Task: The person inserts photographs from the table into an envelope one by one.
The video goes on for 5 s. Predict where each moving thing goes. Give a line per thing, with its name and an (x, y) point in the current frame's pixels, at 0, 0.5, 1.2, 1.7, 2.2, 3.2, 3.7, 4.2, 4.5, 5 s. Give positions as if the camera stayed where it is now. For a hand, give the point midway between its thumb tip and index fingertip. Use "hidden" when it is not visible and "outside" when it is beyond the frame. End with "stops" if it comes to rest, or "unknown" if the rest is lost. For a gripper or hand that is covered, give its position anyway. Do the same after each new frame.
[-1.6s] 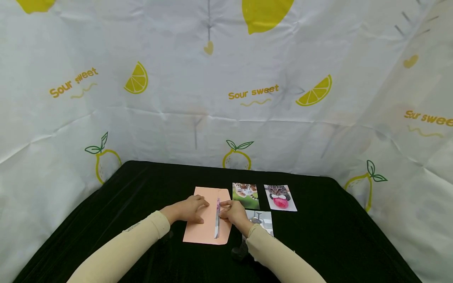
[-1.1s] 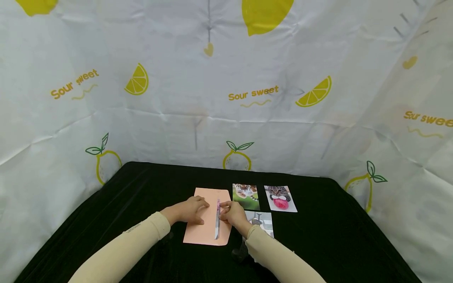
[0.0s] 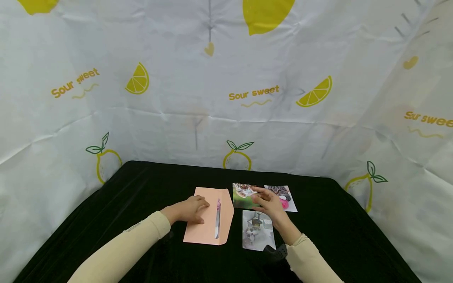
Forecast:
gray and white photograph: (258, 230) (258, 230) (258, 230) (258, 231) (257, 232) (240, 207) (233, 200) (231, 199) (231, 202) (229, 213)
right hand: (258, 193) (280, 205) (276, 220) (275, 222) (274, 221) (259, 197) (252, 198) (250, 197) (249, 200) (245, 209)

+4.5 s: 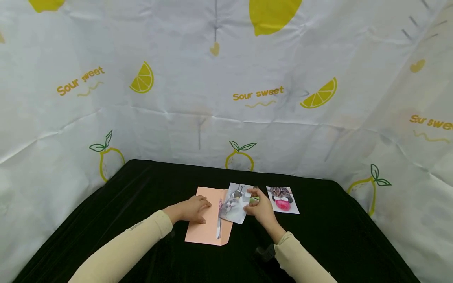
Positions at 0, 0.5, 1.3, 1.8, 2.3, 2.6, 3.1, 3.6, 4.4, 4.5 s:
gray and white photograph: (236, 203) (232, 213) (228, 216) (226, 216) (226, 216) (226, 216) (225, 215) stops
right hand: (251, 201) (248, 210) (242, 212) (238, 212) (242, 208) (241, 209) (237, 208) (235, 210) (232, 210) (231, 210)

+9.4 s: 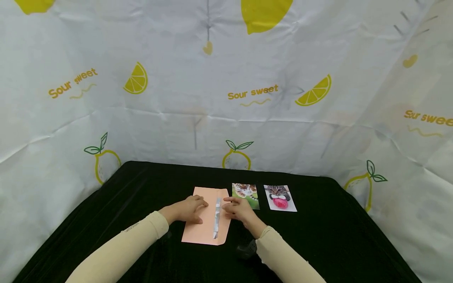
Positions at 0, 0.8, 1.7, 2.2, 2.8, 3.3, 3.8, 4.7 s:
photograph of cat with pink bubble: (280, 198) (280, 198) (279, 198) (279, 198) (274, 186) (249, 189) (238, 201) (232, 212)
right hand: (229, 204) (292, 185) (295, 201) (295, 201) (290, 189) (266, 192) (253, 206) (247, 216)

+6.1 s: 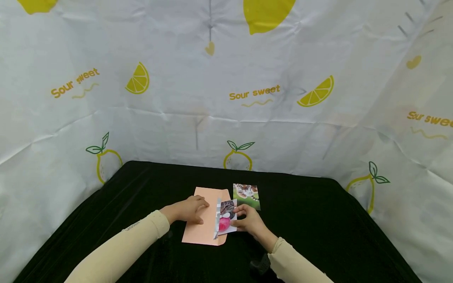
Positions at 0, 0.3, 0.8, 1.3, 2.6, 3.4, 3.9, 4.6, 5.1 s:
right hand: (238, 220) (236, 220) (236, 212) (234, 213) (231, 214) (229, 213) (229, 214) stops

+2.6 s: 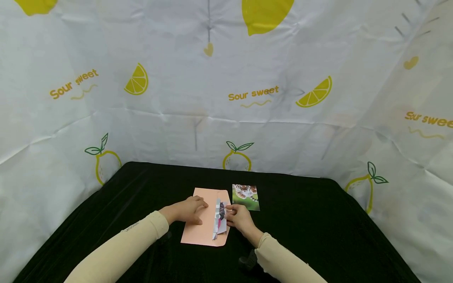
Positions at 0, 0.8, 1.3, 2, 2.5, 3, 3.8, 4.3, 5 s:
right hand: (230, 214) (228, 213) (228, 215) (226, 217) (226, 217) (225, 218) (232, 205) (259, 190) (261, 197)

